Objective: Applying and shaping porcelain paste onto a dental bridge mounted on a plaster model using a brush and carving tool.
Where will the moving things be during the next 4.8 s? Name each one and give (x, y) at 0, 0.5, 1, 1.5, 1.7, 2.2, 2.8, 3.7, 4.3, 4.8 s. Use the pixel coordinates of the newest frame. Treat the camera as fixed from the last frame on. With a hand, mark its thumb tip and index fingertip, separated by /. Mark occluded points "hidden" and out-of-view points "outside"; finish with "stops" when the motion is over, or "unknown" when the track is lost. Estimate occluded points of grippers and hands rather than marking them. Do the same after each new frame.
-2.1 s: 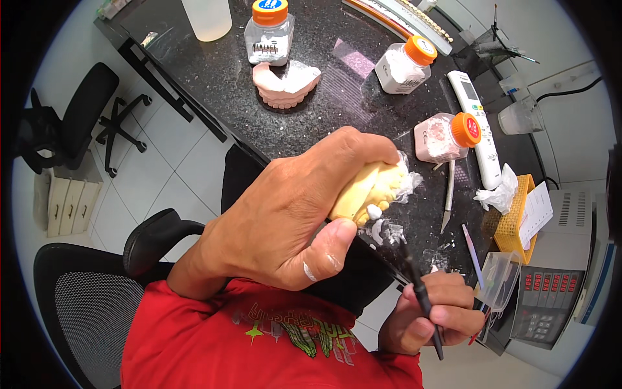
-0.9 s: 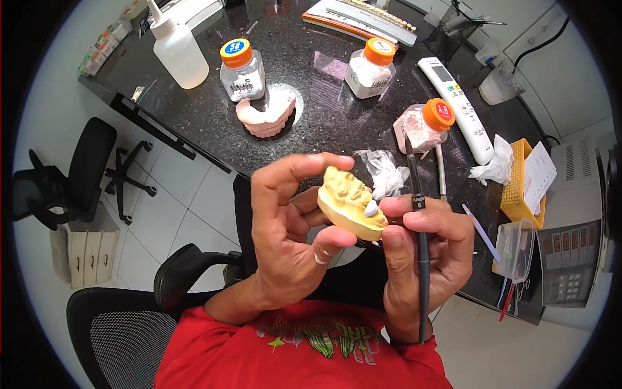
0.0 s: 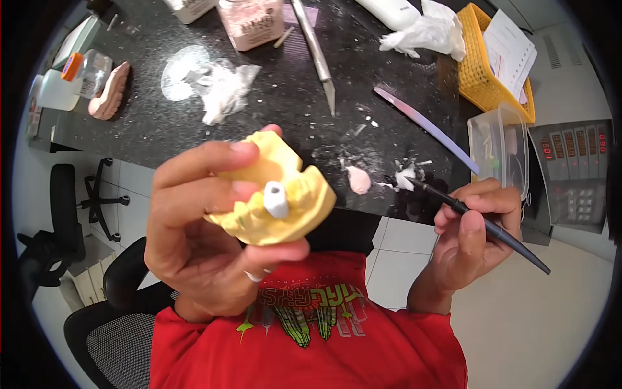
yellow plaster dental model: (275, 193) (338, 195) (335, 193) (351, 187) (350, 181) stops
black porcelain brush: (478, 223) (479, 224) (475, 224) (463, 244) (451, 248) (440, 246) (441, 247) (439, 248) (437, 250) (490, 234)
left hand: (301, 287)/(238, 188) (370, 279)/(310, 187) (376, 277)/(311, 188) (375, 224)/(338, 183) stops
right hand: (478, 210)/(480, 199) (471, 215)/(473, 206) (459, 215)/(471, 201) (459, 285)/(479, 245) (434, 270)/(464, 244) (423, 256)/(453, 239) (423, 256)/(453, 241) (419, 254)/(451, 240) (415, 261)/(449, 242) (487, 282)/(503, 221)

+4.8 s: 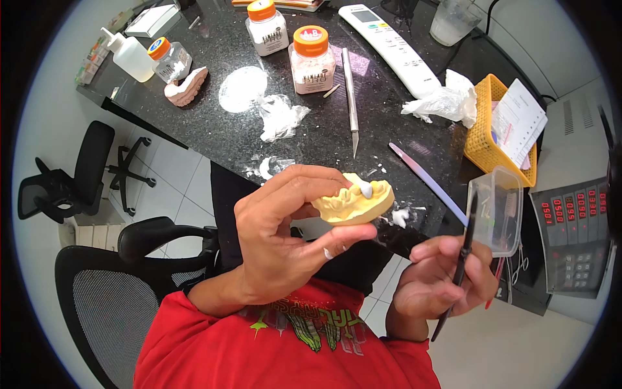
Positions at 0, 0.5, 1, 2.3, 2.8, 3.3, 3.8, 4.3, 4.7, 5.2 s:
yellow plaster dental model: (354, 201) (328, 185) (312, 162) (326, 206) (313, 200) (312, 201) (334, 237) (332, 231) (302, 218) (239, 155)
black porcelain brush: (461, 265) (486, 234) (458, 134) (430, 272) (415, 276) (420, 266) (437, 214) (444, 221) (532, 135) (495, 171)
large crumpled white tissue: (446, 101) (446, 101) (443, 93) (398, 194) (341, 213) (356, 220) (340, 201) (347, 201) (417, 94) (417, 94)
left hand: (370, 230)/(349, 190) (343, 225)/(323, 177) (323, 218)/(305, 153) (345, 254)/(305, 186) (341, 245)/(307, 192) (342, 248)/(305, 188) (320, 281)/(298, 206) (318, 282)/(300, 202) (308, 275)/(290, 208) (260, 193)/(233, 148)
right hand: (453, 306)/(474, 256) (465, 176)/(480, 155) (456, 114)/(461, 98) (375, 193)/(395, 158) (328, 233)/(354, 182) (355, 226)/(384, 174) (358, 182)/(346, 170) (370, 172)/(351, 155) (503, 37)/(510, 31) (496, 133)/(484, 116)

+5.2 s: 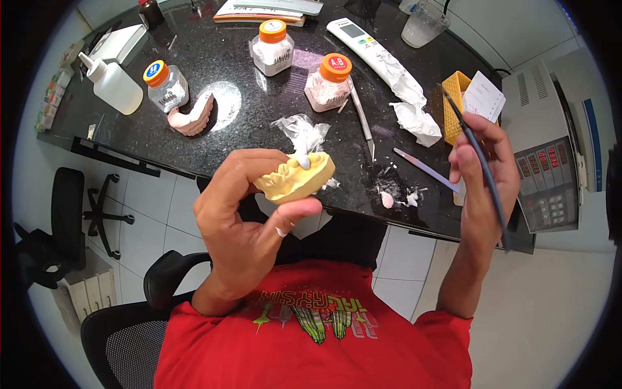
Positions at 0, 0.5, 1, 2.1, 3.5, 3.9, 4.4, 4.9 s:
yellow plaster dental model: (296, 178) (276, 181) (274, 185) (284, 160) (281, 163) (281, 163) (275, 170) (280, 169)
black porcelain brush: (481, 160) (383, 76) (371, 87) stops
metal carving knife: (363, 119) (363, 119) (363, 119) (323, 194) (327, 199) (330, 201) (330, 198) (325, 203)
left hand: (327, 207)/(286, 172) (296, 199)/(263, 168) (297, 205)/(261, 172) (299, 176)/(270, 155) (305, 190)/(266, 159) (305, 189)/(267, 158) (296, 194)/(265, 159) (298, 191)/(271, 164)
right hand: (481, 138)/(466, 120) (394, 107)/(396, 87) (380, 106)/(389, 95) (319, 189)/(329, 172) (312, 200)/(315, 182) (316, 202)/(317, 184) (323, 203)/(334, 183) (319, 198)/(321, 180)

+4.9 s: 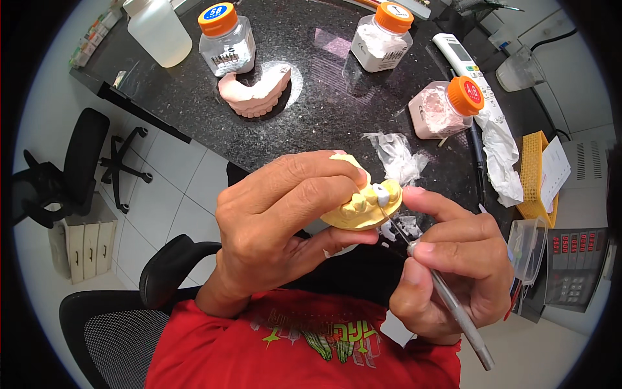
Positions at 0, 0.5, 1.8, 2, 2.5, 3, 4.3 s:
yellow plaster dental model: (362, 199) (363, 200) (345, 207) (349, 208) (349, 211) (349, 207) (348, 192)
metal carving knife: (441, 288) (441, 289) (442, 308) (441, 305) (441, 303) (447, 304) (433, 310)
left hand: (374, 232)/(355, 191) (372, 233)/(354, 193) (355, 257)/(345, 144) (355, 258)/(350, 152) (357, 264)/(351, 159) (360, 265)/(352, 155) (361, 254)/(341, 127)
right hand: (411, 258)/(427, 242) (412, 257)/(425, 243) (406, 275)/(428, 263) (408, 268)/(427, 259) (409, 268)/(427, 256) (409, 273)/(432, 258) (393, 266)/(416, 256)

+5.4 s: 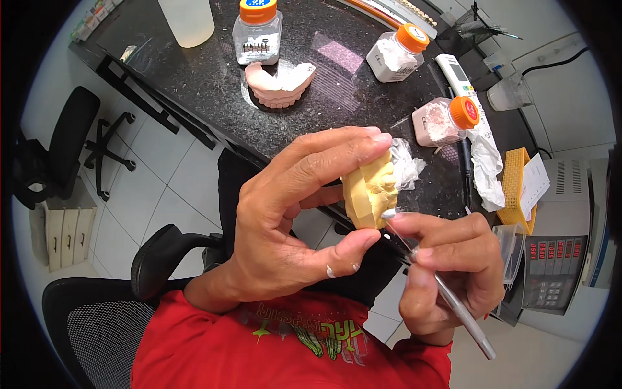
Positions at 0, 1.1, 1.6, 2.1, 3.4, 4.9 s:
yellow plaster dental model: (370, 190) (404, 257) (400, 258) (380, 259) (322, 200) (368, 222)
black porcelain brush: (465, 163) (465, 163) (465, 163) (465, 147) (600, 152) (536, 238)
metal carving knife: (442, 287) (488, 170) (477, 161) stops
left hand: (377, 242)/(371, 136) (399, 301)/(407, 197) (391, 302)/(405, 198) (353, 262)/(391, 201) (273, 221)/(323, 143) (329, 200)/(382, 182)
right hand: (412, 255)/(428, 246) (490, 183)/(495, 161) (483, 181)/(488, 167) (472, 161)/(477, 150) (595, 151)/(593, 145) (536, 239)/(540, 222)

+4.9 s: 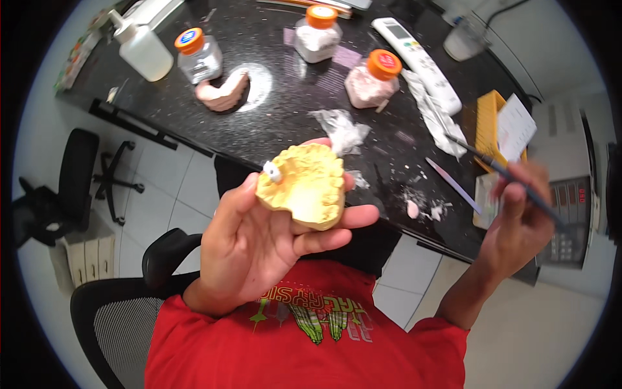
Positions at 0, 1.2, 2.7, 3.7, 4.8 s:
yellow plaster dental model: (303, 185) (336, 206) (355, 192) (377, 190) (376, 193)
black porcelain brush: (510, 178) (412, 125) stops
metal carving knife: (438, 118) (437, 101) (409, 176) (440, 236) (433, 234)
left hand: (255, 170)/(319, 149) (276, 177)/(350, 183) (316, 181)/(343, 144) (380, 226)/(390, 158) (373, 229)/(393, 171)
right hand: (506, 178)/(510, 159) (447, 117)/(451, 110) (390, 173)/(396, 155) (425, 235)/(437, 219) (414, 223)/(426, 209)

